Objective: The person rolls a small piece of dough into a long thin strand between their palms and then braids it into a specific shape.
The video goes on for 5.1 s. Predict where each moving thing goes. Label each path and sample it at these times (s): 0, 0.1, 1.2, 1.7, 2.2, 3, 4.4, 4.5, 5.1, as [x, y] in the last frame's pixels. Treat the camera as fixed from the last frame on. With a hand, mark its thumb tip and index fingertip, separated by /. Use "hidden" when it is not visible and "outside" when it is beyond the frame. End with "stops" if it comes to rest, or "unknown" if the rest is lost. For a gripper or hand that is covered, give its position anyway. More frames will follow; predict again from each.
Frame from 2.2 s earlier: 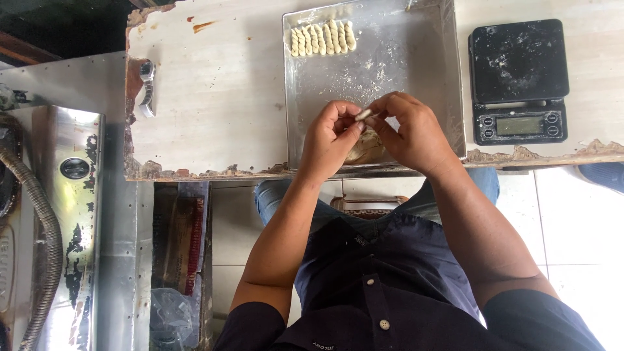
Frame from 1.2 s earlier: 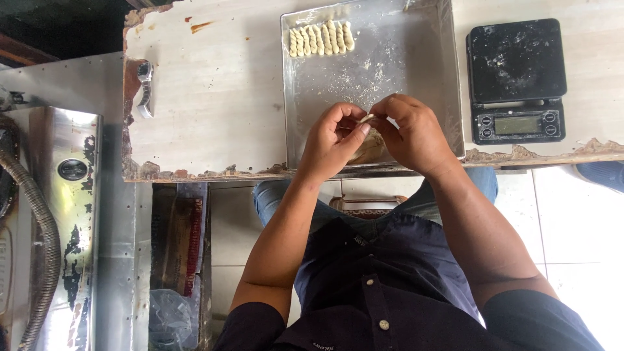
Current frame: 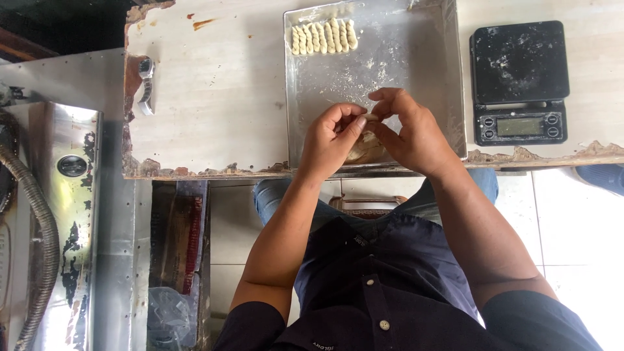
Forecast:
left hand: [365, 119]/[366, 113] [367, 123]/[367, 108] [363, 122]/[365, 115] [360, 121]/[363, 108] [362, 118]/[355, 105] [371, 126]/[366, 95] [364, 125]/[362, 112] stops
right hand: [371, 126]/[371, 99] [375, 125]/[380, 98] [372, 115]/[371, 112] [374, 119]/[375, 115] [374, 122]/[374, 117] [367, 123]/[372, 112] [372, 117]/[377, 117] [371, 119]/[374, 117] [367, 120]/[371, 111]

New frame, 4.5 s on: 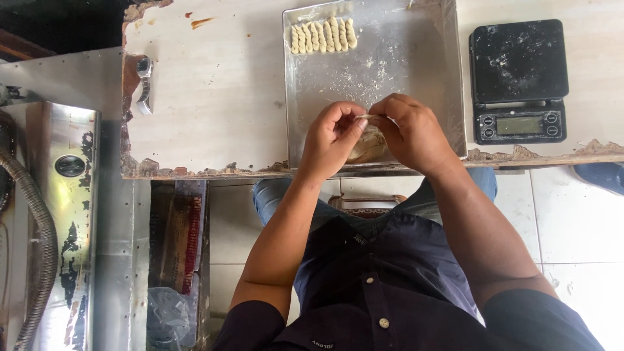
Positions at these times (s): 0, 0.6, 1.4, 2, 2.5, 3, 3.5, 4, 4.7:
right hand: [371, 118]/[373, 116] [367, 119]/[371, 109] [374, 109]/[368, 103] [372, 120]/[373, 98] [370, 123]/[377, 84] [376, 119]/[376, 95] [379, 118]/[378, 110] [370, 124]/[371, 110] [373, 122]/[377, 123]

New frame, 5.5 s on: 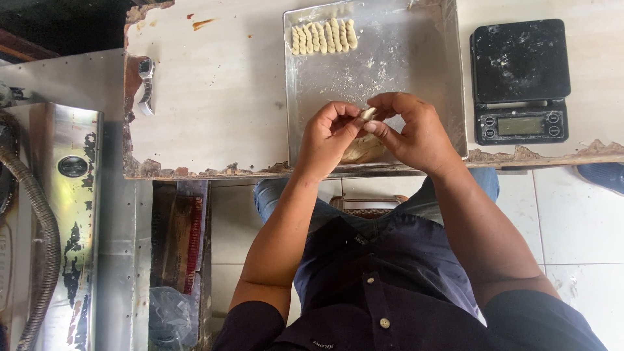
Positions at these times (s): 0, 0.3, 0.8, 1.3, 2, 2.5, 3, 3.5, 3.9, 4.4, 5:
right hand: [366, 124]/[371, 110] [372, 118]/[378, 115] [371, 117]/[370, 110] [367, 121]/[372, 107] [373, 114]/[372, 112] [363, 122]/[368, 105] [372, 120]/[379, 107] [374, 125]/[376, 98] [368, 124]/[375, 89] [377, 114]/[376, 112] [374, 122]/[375, 115]

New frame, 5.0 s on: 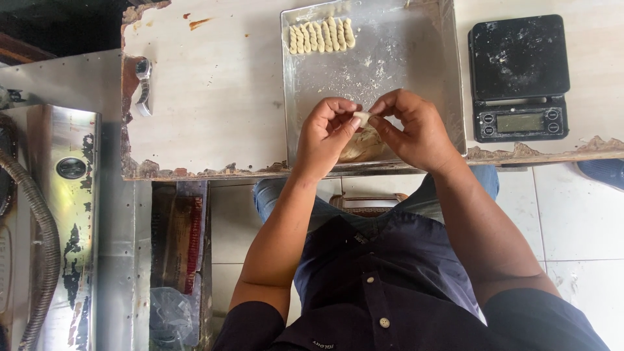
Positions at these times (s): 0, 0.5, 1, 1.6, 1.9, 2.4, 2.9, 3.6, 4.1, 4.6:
right hand: [372, 121]/[374, 114] [369, 117]/[373, 114] [371, 116]/[372, 117] [368, 115]/[370, 107] [372, 111]/[372, 112] [366, 117]/[372, 107] [370, 115]/[374, 112] [371, 112]/[375, 113] [368, 128]/[367, 102] [368, 127]/[374, 100]

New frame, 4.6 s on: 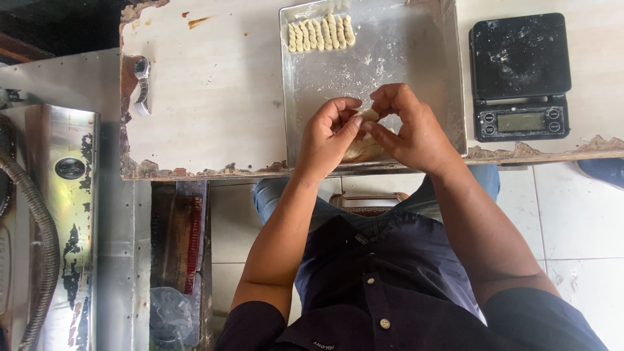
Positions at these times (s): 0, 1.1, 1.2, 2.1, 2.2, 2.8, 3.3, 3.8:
small piece of dough: [369, 115] [383, 130] [376, 158] [371, 195] [376, 196] [379, 199] [377, 201] [378, 195]
left hand: [361, 120]/[362, 104] [357, 136]/[358, 122] [365, 160]/[368, 144] [364, 193]/[369, 184] [372, 203]/[374, 191] [375, 200]/[369, 187] [372, 198]/[363, 176] [370, 191]/[369, 186]
right hand: [369, 126]/[375, 99] [390, 121]/[391, 108] [381, 148]/[385, 137] [376, 200]/[374, 193] [377, 204]/[381, 190] [386, 202]/[385, 197] [372, 206]/[376, 192] [379, 205]/[380, 197]

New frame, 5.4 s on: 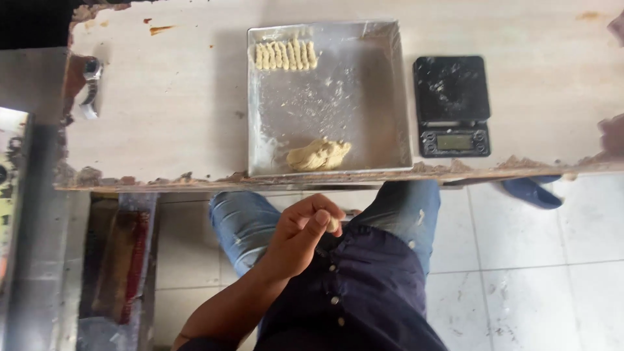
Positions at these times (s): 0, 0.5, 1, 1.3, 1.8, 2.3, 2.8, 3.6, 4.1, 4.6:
small piece of dough: [332, 225] [341, 221] [348, 222] [353, 218] [365, 210] hidden hidden hidden hidden hidden
left hand: [328, 211]/[344, 216] [332, 216]/[350, 221] [340, 217]/[353, 215] [345, 215]/[349, 207] [357, 205]/[355, 207] [331, 159]/[356, 150] [316, 150]/[331, 120] [301, 128]/[336, 93] [294, 111]/[358, 88] [274, 98]/[343, 74]

